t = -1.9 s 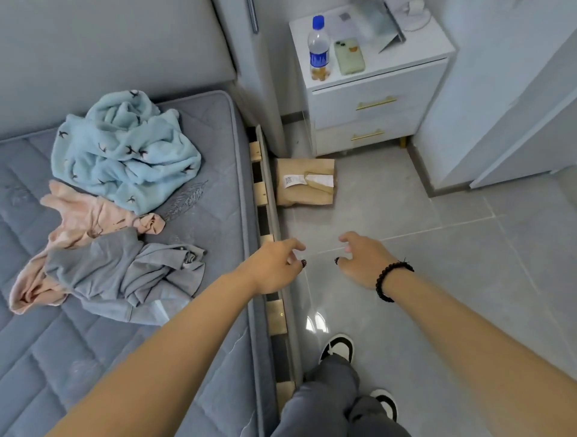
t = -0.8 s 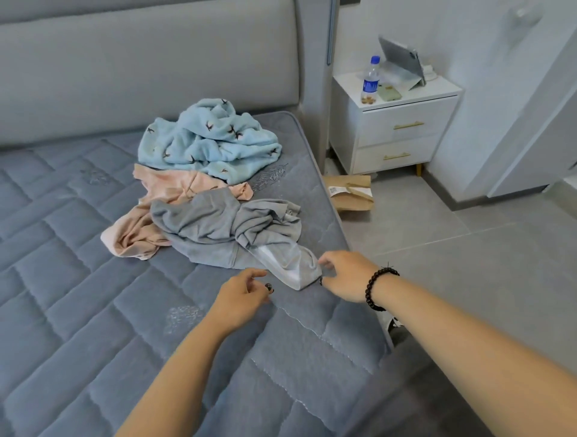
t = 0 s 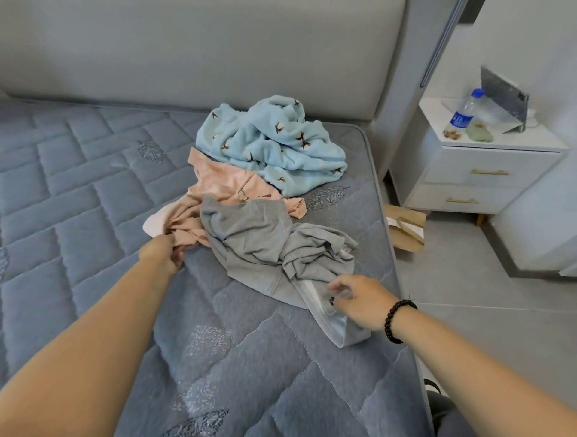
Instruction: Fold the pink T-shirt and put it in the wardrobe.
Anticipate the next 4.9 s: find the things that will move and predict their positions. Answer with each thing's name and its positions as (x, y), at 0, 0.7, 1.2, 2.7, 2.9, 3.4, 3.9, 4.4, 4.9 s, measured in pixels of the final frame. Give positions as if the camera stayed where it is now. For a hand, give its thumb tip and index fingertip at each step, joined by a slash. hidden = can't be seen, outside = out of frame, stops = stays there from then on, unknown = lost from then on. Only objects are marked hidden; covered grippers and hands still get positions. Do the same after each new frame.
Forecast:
pink T-shirt with dog print: (209, 191) (383, 164) outside hidden outside outside outside outside outside
left hand: (176, 234)/(173, 229) outside unknown
right hand: (333, 295)/(325, 284) (441, 193)/(433, 190) unknown

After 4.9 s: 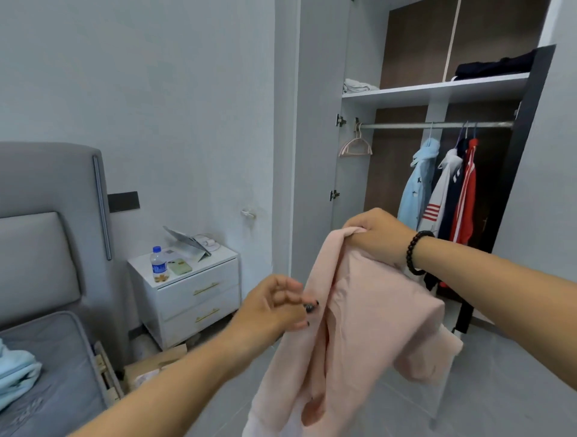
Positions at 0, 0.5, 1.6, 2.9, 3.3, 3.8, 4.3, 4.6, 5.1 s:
pink T-shirt with dog print: (356, 333) (360, 339) (300, 352) (268, 323) (261, 295) (187, 279) outside outside hidden
left hand: (307, 312)/(302, 291) (359, 307)/(355, 323) (314, 248)/(307, 252) (203, 228)/(192, 230) (143, 183)/(144, 188) outside unknown
right hand: (343, 236)/(348, 245) (341, 234)/(353, 252) (309, 276)/(301, 247) (355, 197)/(351, 201) (353, 149)/(351, 160) (342, 44)/(342, 70) outside (11, 160)/(56, 194) outside

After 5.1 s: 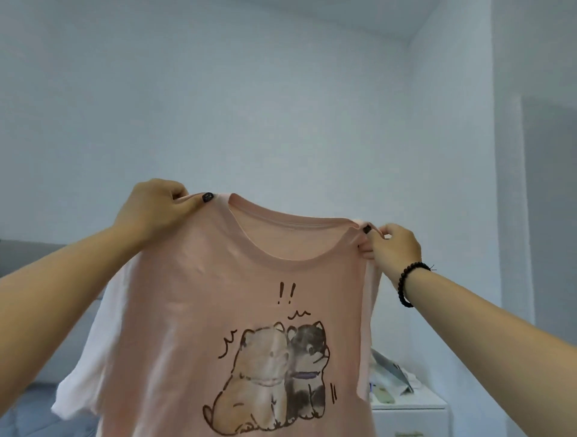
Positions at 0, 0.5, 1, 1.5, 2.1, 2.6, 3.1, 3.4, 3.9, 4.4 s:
pink T-shirt with dog print: (261, 365) (272, 277) (216, 378) outside outside outside outside outside outside outside
grey drawstring shorts: hidden hidden hidden hidden outside outside outside outside (274, 377) (232, 380)
left hand: (209, 193)/(179, 215) (176, 20)/(140, 57) (155, 167)/(119, 189) (158, 326)/(130, 338) outside outside outside outside outside outside
right hand: (368, 229)/(368, 240) (424, 106)/(428, 123) (342, 212)/(353, 242) (284, 351)/(275, 353) outside outside outside outside (282, 362)/(285, 355) outside

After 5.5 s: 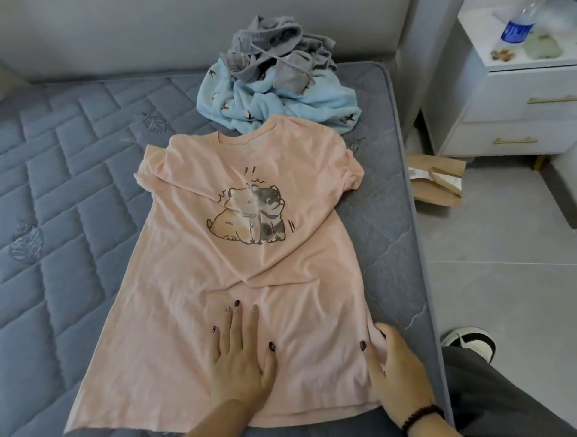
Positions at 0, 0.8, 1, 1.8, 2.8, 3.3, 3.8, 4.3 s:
pink T-shirt with dog print: (243, 266) (241, 308) (240, 315) (239, 333) (246, 327) (258, 264) (258, 245) (261, 247)
left hand: (269, 349)/(253, 310) outside/(251, 371) (198, 432)/(205, 386) outside/(166, 406) (257, 291)/(258, 264) (286, 261)/(273, 229) (288, 253)/(275, 234) (287, 254)/(275, 235)
right hand: (363, 343)/(367, 328) (425, 418)/outside (435, 428)/outside outside outside/(365, 399) (389, 245)/(386, 241) (394, 162)/(392, 163) (416, 157)/(428, 143)

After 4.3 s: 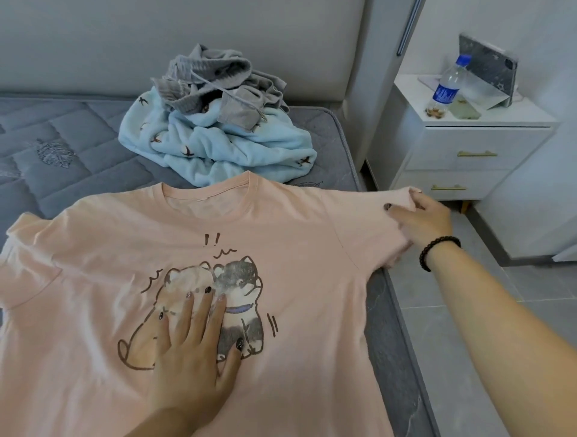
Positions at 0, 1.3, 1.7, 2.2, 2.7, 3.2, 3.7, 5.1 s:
pink T-shirt with dog print: (198, 329) (191, 342) (197, 345) (192, 351) (184, 354) (191, 353) (193, 346) (212, 307)
left hand: (236, 337)/(219, 305) (241, 346)/(222, 303) (238, 349)/(226, 309) outside outside outside/(17, 252) (3, 239)/outside (150, 212)/(145, 201)
right hand: (386, 205)/(396, 190) (245, 295)/(214, 268) (250, 278)/(238, 258) (239, 280)/(233, 259) (239, 279)/(232, 259) (242, 281)/(233, 259) (244, 282)/(231, 261) (269, 192)/(256, 184)

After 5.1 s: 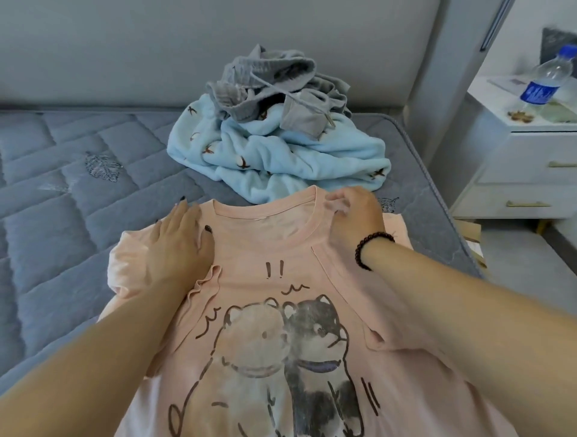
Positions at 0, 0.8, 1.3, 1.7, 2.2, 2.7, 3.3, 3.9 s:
pink T-shirt with dog print: (275, 351) (271, 377) outside outside hidden hidden outside outside
left hand: (202, 232)/(196, 218) (190, 295)/(185, 294) (130, 402)/(131, 388) outside unknown
right hand: (342, 211)/(326, 200) (347, 324)/(339, 306) (358, 362)/(342, 347) outside unknown

